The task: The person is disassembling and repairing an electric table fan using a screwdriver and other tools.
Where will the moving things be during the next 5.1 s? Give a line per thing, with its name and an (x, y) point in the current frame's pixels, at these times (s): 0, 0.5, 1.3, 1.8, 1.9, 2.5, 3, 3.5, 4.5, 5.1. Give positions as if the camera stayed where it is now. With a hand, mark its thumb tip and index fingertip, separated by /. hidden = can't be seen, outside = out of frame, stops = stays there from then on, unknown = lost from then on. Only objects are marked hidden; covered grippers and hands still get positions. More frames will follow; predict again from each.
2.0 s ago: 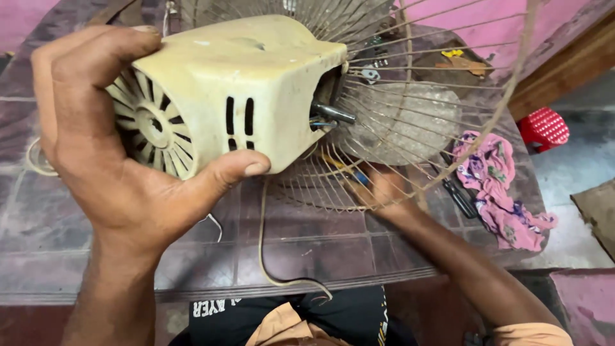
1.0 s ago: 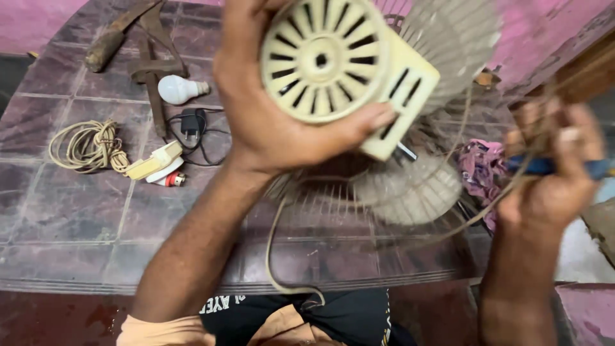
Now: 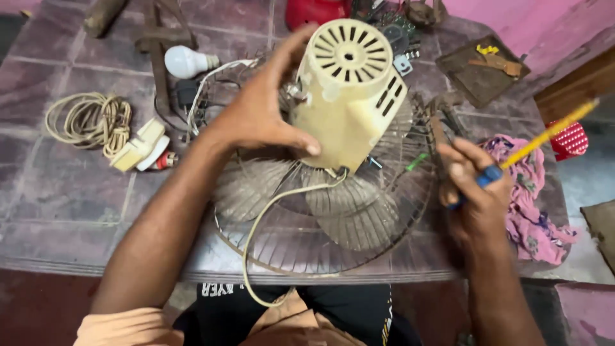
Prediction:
table fan with cream motor housing and wire guard: (332, 139) (336, 138) (332, 133) (331, 136) (333, 133) (326, 131) (328, 134) (329, 131) (330, 130) (344, 132)
long yellow screwdriver with blue handle: (533, 146) (450, 70) (435, 45) (443, 54) (443, 52) (447, 53) (461, 57) (469, 48) (469, 48) (434, 77)
left hand: (320, 146)/(304, 26) (332, 155)/(313, 51) (317, 113)/(292, 52) (313, 109)/(291, 98) (312, 105)/(290, 96) (308, 104)/(287, 94) (312, 110)/(290, 95) (284, 113)/(286, 90) (327, 154)/(290, 50) (330, 162)/(311, 62)
right hand: (459, 169)/(462, 144) (375, 144)/(384, 84) (376, 125)/(398, 73) (374, 128)/(400, 76) (376, 123)/(401, 78) (373, 120)/(389, 62) (375, 124)/(389, 66) (377, 116)/(392, 62) (379, 116)/(394, 63) (380, 158)/(395, 108)

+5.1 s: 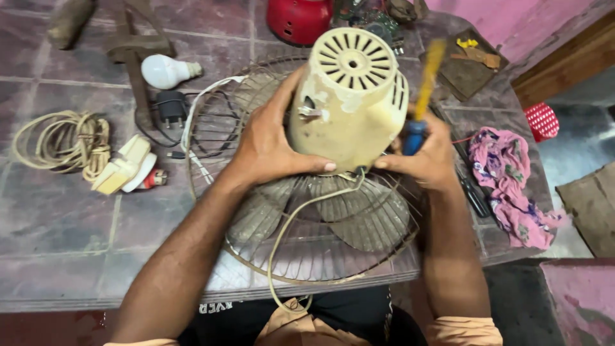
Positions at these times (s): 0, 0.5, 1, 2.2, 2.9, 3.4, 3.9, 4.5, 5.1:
table fan with cream motor housing and wire guard: (341, 136) (342, 143) (334, 143) (335, 150) (333, 144) (332, 148) (333, 143) (343, 141) (352, 139)
long yellow screwdriver with blue handle: (429, 77) (420, 85) (381, 87) (358, 34) (440, 160) (395, 156) (391, 155) (376, 73) (380, 68)
left hand: (330, 168)/(304, 66) (329, 171)/(304, 75) (314, 184)/(310, 115) (323, 178)/(300, 75) (324, 173)/(305, 70) (325, 176)/(303, 67) (318, 169)/(297, 82) (358, 161)/(293, 101) (352, 164)/(292, 96)
right hand: (379, 160)/(389, 109) (376, 167)/(390, 111) (390, 155)/(385, 119) (381, 136)/(376, 131) (399, 189)/(397, 177) (369, 194)/(370, 169) (378, 194)/(376, 168) (369, 132)/(376, 89) (373, 140)/(384, 84)

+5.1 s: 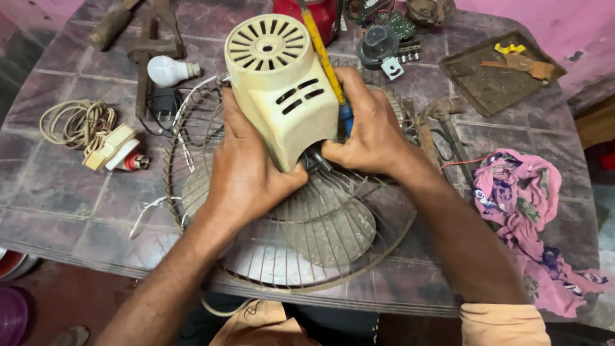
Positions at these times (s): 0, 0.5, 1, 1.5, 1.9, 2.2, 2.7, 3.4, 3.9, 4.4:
table fan with cream motor housing and wire guard: (293, 135) (294, 144) (292, 139) (293, 140) (297, 143) (297, 142) (281, 142) (290, 134) (283, 133) (282, 131)
long yellow screwdriver with blue handle: (323, 58) (332, 91) (345, 114) (345, 125) (345, 127) (346, 128) (313, 83) (337, 75) (327, 88) (330, 89)
left hand: (300, 163)/(218, 86) (309, 174)/(222, 98) (311, 179)/(225, 109) (305, 180)/(225, 114) (304, 187)/(234, 116) (301, 187)/(233, 114) (280, 188)/(211, 96) (274, 170)/(238, 76) (263, 166)/(249, 106) (260, 170)/(243, 94)
right hand: (324, 138)/(326, 75) (326, 153)/(333, 89) (325, 152)/(338, 99) (327, 151)/(336, 95) (330, 154)/(334, 99) (329, 153)/(333, 100) (306, 164)/(324, 102) (302, 155)/(339, 94) (297, 169)/(329, 95) (300, 164)/(332, 94)

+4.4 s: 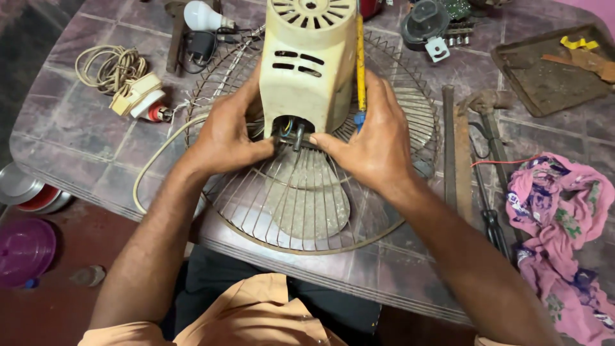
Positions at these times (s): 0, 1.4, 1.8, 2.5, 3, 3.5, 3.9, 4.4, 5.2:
table fan with cream motor housing and wire guard: (303, 101) (303, 109) (304, 109) (301, 107) (298, 108) (301, 111) (300, 110) (301, 111) (294, 112)
long yellow screwdriver with blue handle: (360, 62) (308, 226) (311, 231) (321, 198) (322, 214) (316, 182) (322, 177) (320, 183) (438, 264)
left hand: (274, 139)/(268, 56) (273, 141)/(262, 54) (272, 142)/(263, 55) (270, 141)/(262, 55) (268, 142)/(259, 54) (273, 142)/(259, 56) (273, 142)/(259, 55) (275, 142)/(260, 54) (251, 147)/(244, 50)
right hand: (316, 139)/(361, 68) (318, 273)/(312, 229) (320, 278)/(320, 232) (341, 257)/(334, 217) (348, 273)/(337, 218) (335, 222)/(325, 186) (343, 221)/(334, 183) (343, 230)/(326, 190) (418, 344)/(433, 275)

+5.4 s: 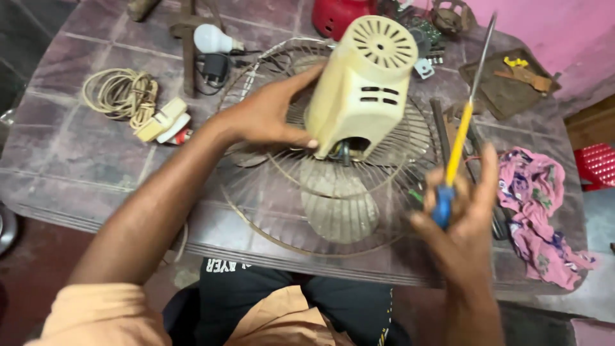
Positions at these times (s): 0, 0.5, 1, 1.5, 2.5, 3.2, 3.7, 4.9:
table fan with cream motor housing and wire guard: (351, 125) (343, 112) (349, 111) (349, 114) (346, 111) (338, 111) (342, 109) (333, 108)
long yellow screwdriver with blue handle: (461, 136) (416, 16) (412, 13) (432, 44) (437, 55) (439, 57) (438, 53) (433, 40)
left hand: (313, 142)/(319, 59) (334, 123)/(335, 50) (352, 124)/(331, 42) (335, 136)/(341, 65) (335, 112)/(335, 41) (327, 57)/(321, 41) (334, 48)/(317, 40) (328, 63)/(319, 38)
right hand: (410, 218)/(484, 150) (351, 120)/(395, 76) (363, 122)/(405, 70) (357, 125)/(404, 89) (357, 123)/(407, 86) (362, 126)/(406, 93) (365, 123)/(408, 88) (367, 118)/(407, 83)

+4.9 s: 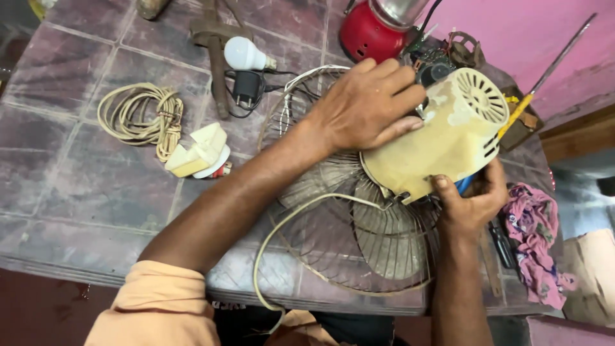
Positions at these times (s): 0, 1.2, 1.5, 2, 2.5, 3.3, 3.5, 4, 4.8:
table fan with cream motor housing and wire guard: (404, 161) (414, 160) (416, 160) (408, 157) stops
long yellow screwdriver with blue handle: (514, 117) (518, 121) (520, 122) (513, 101) (515, 102) (506, 94) (508, 102) (514, 106) (497, 81)
left hand: (420, 123)/(414, 97) (428, 103)/(412, 105) (431, 99)/(416, 100) (396, 169)/(410, 95) (394, 176)/(410, 96) (387, 181)/(406, 94) (384, 183)/(409, 92) (386, 179)/(407, 96) (393, 181)/(398, 94)
right hand: (437, 176)/(469, 144) (434, 181)/(473, 147) (434, 183)/(469, 152) (435, 176)/(467, 149) (442, 177)/(470, 145) (423, 177)/(464, 142) (422, 176)/(461, 141) (424, 175)/(466, 140) (426, 173)/(465, 136)

